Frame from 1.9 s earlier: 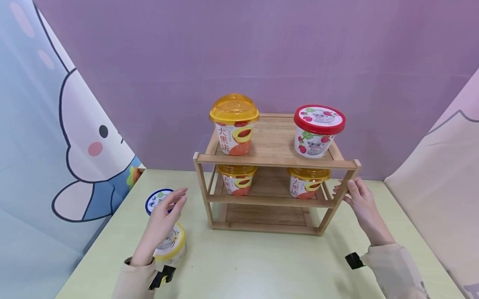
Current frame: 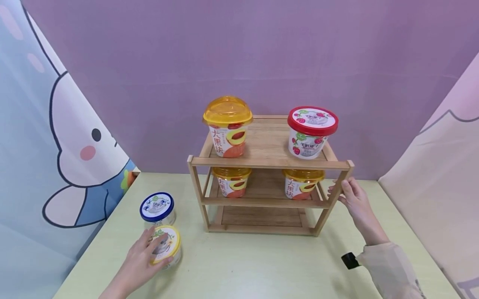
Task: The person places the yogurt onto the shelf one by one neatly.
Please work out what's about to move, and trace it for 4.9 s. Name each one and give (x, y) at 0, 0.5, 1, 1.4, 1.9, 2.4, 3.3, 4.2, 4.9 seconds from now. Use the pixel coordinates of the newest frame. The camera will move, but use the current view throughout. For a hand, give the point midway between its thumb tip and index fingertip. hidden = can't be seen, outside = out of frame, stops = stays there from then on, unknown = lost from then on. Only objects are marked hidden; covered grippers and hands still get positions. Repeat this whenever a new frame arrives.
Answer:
white yogurt cup with yellow-rimmed lid: (165, 246) (166, 246) (168, 244) (170, 243) (171, 243) (174, 243) (174, 244) (174, 245) (177, 242)
left hand: (168, 248) (169, 249) (172, 245) (174, 244) (175, 244) (177, 243) (171, 246) (172, 246) (175, 244)

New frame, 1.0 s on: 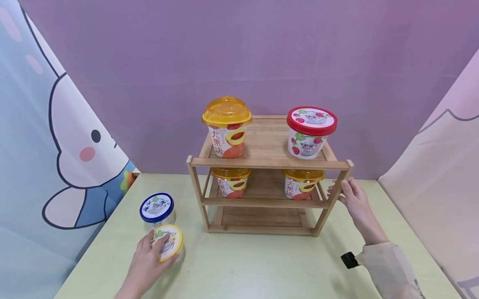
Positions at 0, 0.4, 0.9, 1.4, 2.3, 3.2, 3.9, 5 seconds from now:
white yogurt cup with yellow-rimmed lid: (168, 245) (170, 244) (171, 243) (172, 244) (172, 245) (172, 246) (175, 243) (235, 236)
left hand: (172, 246) (174, 245) (175, 244) (177, 244) (171, 246) (172, 246) (175, 245) (236, 241)

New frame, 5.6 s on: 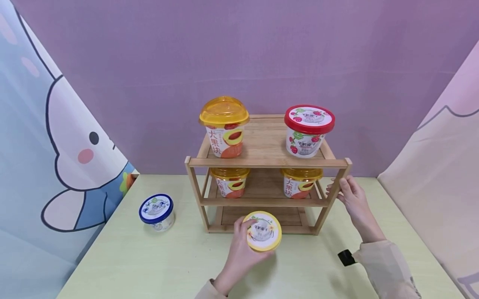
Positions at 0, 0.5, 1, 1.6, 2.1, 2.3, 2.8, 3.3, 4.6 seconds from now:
white yogurt cup with yellow-rimmed lid: (262, 233) (274, 226) (283, 224) (292, 220) (293, 217) stops
left hand: (263, 238) (276, 228) (285, 221) (291, 213) (292, 208) (293, 207) (295, 205) (296, 205) (290, 212)

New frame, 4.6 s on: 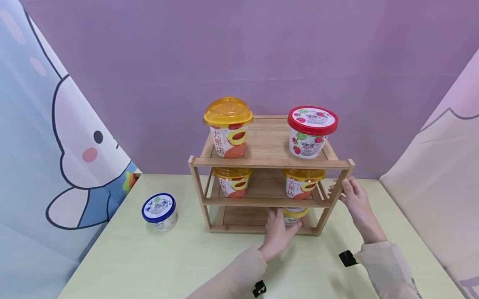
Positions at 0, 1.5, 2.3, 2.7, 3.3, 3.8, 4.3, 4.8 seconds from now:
left hand: (292, 213) (236, 227) (190, 219) (171, 215) (159, 213) (158, 212) (162, 212) (167, 210)

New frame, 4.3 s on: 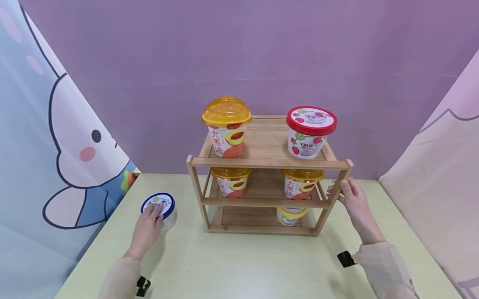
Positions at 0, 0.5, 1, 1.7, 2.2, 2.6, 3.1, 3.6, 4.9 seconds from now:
white yogurt cup with blue-rimmed lid: (159, 210) (162, 210) (164, 209) (166, 208) (166, 209) (166, 209) (166, 209) (166, 209) (172, 217)
left hand: (160, 212) (165, 209) (170, 208) (167, 206) (164, 205) (164, 207) (164, 207) (163, 207) (169, 218)

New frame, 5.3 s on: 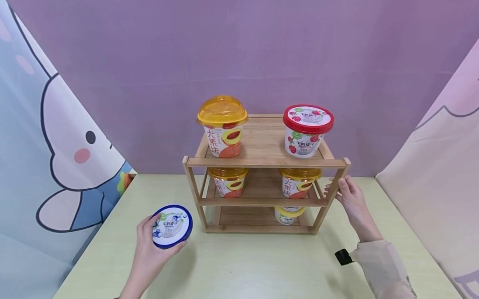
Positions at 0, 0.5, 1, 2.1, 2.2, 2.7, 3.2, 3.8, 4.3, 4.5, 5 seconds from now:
white yogurt cup with blue-rimmed lid: (171, 228) (197, 232) (215, 232) (231, 224) (231, 222) (233, 217) (234, 213) stops
left hand: (170, 229) (196, 234) (214, 235) (230, 220) (231, 218) (229, 205) (233, 202) (230, 201) stops

